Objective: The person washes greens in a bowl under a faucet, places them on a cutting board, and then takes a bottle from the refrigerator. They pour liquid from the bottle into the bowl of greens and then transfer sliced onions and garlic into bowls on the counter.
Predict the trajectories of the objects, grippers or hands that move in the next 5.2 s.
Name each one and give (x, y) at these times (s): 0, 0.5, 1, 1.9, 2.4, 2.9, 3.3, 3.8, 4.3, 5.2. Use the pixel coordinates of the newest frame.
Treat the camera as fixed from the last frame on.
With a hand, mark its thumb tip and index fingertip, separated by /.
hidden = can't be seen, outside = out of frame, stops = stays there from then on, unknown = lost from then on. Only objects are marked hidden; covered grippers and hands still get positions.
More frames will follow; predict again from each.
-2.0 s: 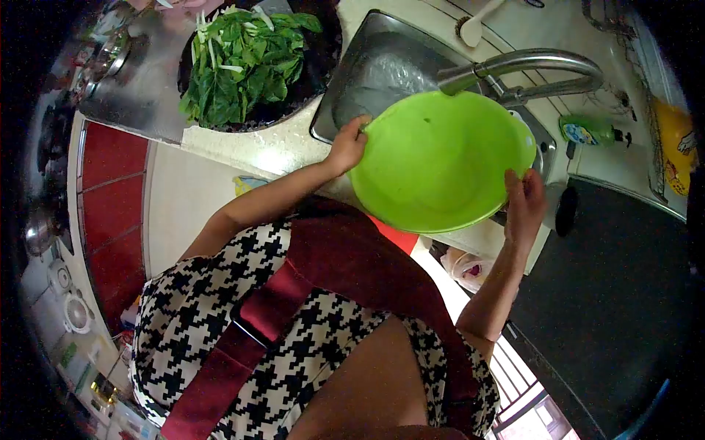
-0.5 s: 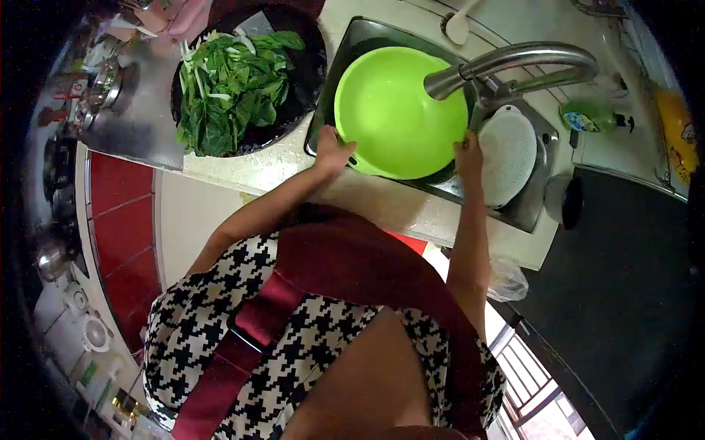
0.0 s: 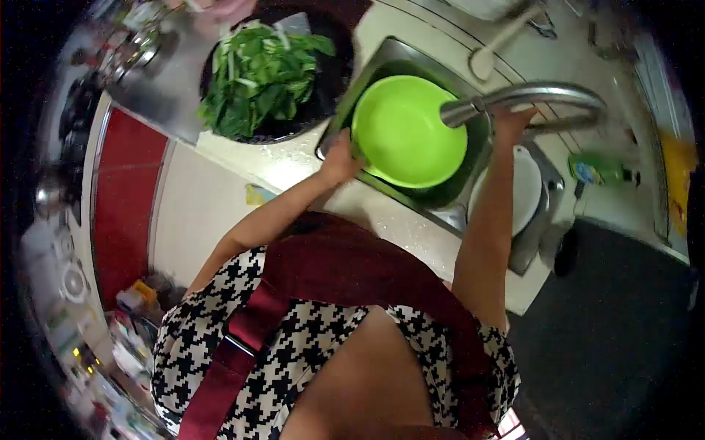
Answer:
bunch of leafy greens: (258, 80) (258, 80) (251, 79) (234, 79) (234, 77) (253, 80) (254, 82) (245, 85) (231, 94) (406, 138)
metal faucet lever: (513, 117) (502, 102) stops
left hand: (361, 158)/(349, 134) (211, 71)/(205, 66) (236, 91)/(239, 83) (214, 86)/(215, 79) (202, 68)/(196, 57) (224, 44)/(223, 38) (231, 42)/(229, 32) (219, 60)/(227, 70) (218, 78)/(222, 63) (396, 135)/(374, 109)
right hand: (504, 100)/(518, 98) (440, 144)/(450, 138) (293, 45)/(282, 42) (239, 36)/(230, 21) (232, 82)/(237, 70) (267, 41)/(286, 30) (249, 46)/(288, 35) (235, 72)/(267, 47) (214, 90)/(243, 53) (414, 138)/(437, 119)

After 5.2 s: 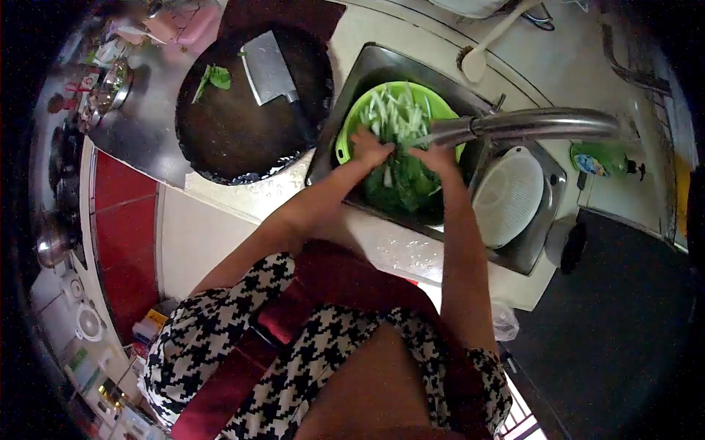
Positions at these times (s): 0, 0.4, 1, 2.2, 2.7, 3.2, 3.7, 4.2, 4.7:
small loose green leaf sprig: (214, 79) (214, 79) (214, 79) (220, 74) (411, 141) hidden hidden hidden hidden
left hand: (388, 147)/(362, 123) (398, 174)/(391, 140) (396, 169)/(388, 141) (212, 75)/(215, 67) (407, 147)/(410, 144) (384, 140)/(391, 121) (345, 199)/(344, 192) stops
right hand: (408, 152)/(429, 127) (397, 143)/(411, 122) (392, 142)/(407, 123) (440, 128)/(433, 121) (422, 142)/(422, 132) (422, 156)/(427, 149) (400, 127)/(398, 133) (382, 119)/(390, 113) (397, 133)/(403, 123)

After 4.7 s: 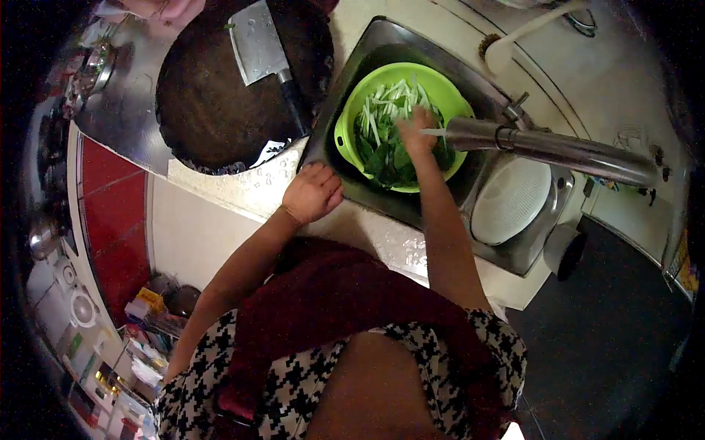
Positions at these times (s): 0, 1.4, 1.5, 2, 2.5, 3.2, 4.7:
right hand: (402, 119)/(409, 108) (368, 126)/(383, 118) (384, 112)/(394, 110) (364, 129)/(385, 106) (404, 119)/(436, 111) (398, 124)/(418, 107) (403, 103)/(412, 100)

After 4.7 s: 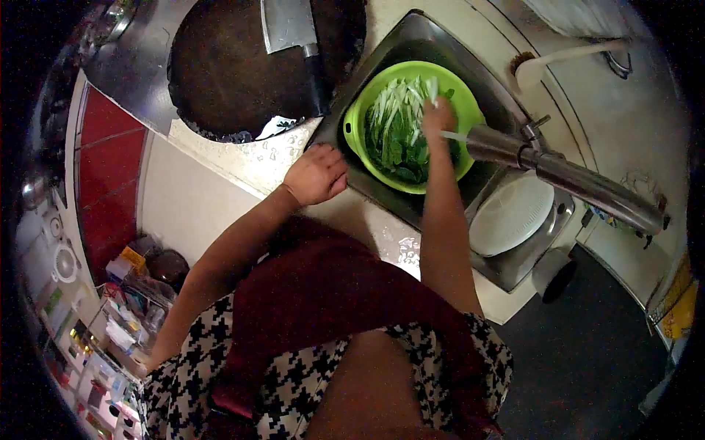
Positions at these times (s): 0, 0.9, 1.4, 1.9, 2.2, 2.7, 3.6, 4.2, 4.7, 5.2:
right hand: (422, 100)/(432, 99) (424, 115)/(438, 113) (435, 98)/(457, 86) (437, 99)/(445, 106) (436, 104)/(435, 109) (403, 94)/(423, 89) (416, 95)/(431, 91) (407, 92)/(413, 96) (388, 95)/(407, 85) (419, 101)/(424, 100)

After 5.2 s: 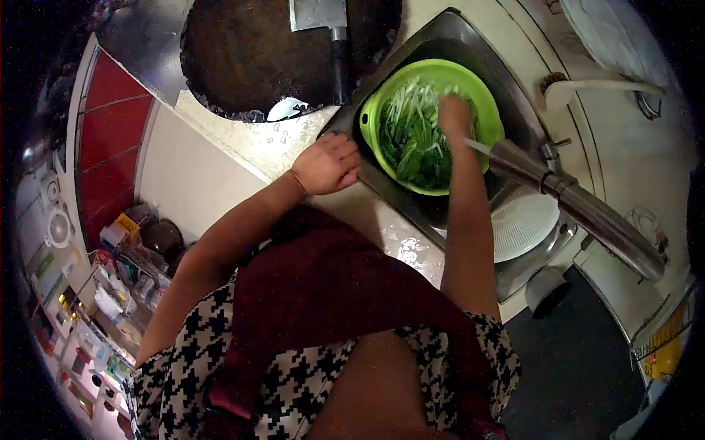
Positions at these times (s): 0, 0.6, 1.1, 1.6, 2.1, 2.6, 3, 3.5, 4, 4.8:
bunch of leafy greens: (420, 132) (420, 133) (420, 131) (421, 123) (426, 127) (431, 123) (432, 125) (430, 126) (440, 120) (429, 121)
left hand: (355, 168)/(351, 164) (355, 169)/(351, 164) (358, 170)/(356, 160) (427, 116)/(397, 100) (435, 102)/(429, 106) (428, 112)/(406, 85) (428, 122)/(408, 90) (434, 105)/(421, 110) (439, 126)/(415, 109) (421, 132)/(406, 98)
right hand: (441, 101)/(445, 101) (434, 99)/(432, 95) (441, 87)/(441, 87) (428, 115)/(456, 105) (445, 109)/(454, 110) (440, 105)/(474, 96) (430, 120)/(461, 116) (437, 119)/(451, 116) (442, 132)/(478, 134) (426, 139)/(448, 125)

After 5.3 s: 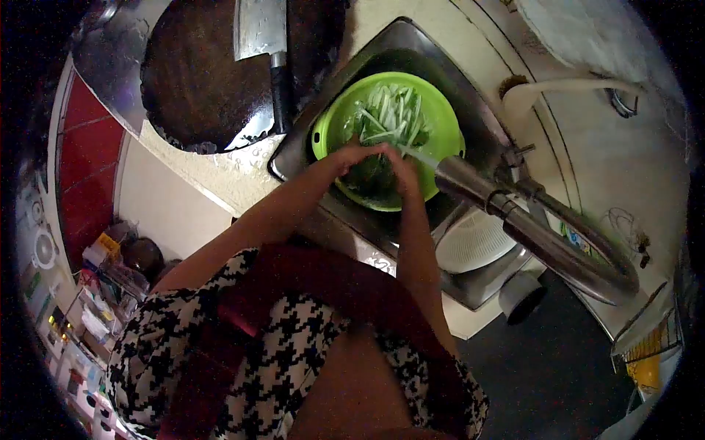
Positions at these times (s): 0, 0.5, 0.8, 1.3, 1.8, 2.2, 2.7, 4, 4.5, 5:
bunch of leafy greens: (386, 141) (394, 163) (392, 161) (387, 143) (385, 139) (381, 140) (387, 143) (392, 141) (389, 140) (383, 139)
left hand: (388, 142)/(377, 146) (384, 175)/(387, 180) (380, 171)/(382, 167) (398, 185)/(371, 145) (367, 152)/(353, 133) (369, 150)/(352, 135) (376, 157)/(354, 134) (394, 140)/(375, 113) (378, 146)/(358, 123) (363, 134)/(358, 119)
right hand: (387, 146)/(390, 152) (422, 177)/(409, 168) (419, 167)/(420, 162) (408, 164)/(423, 157) (374, 157)/(401, 146) (384, 142)/(406, 137) (400, 138)/(433, 121) (401, 145)/(416, 145) (413, 143)/(423, 143) (397, 121)/(417, 118)

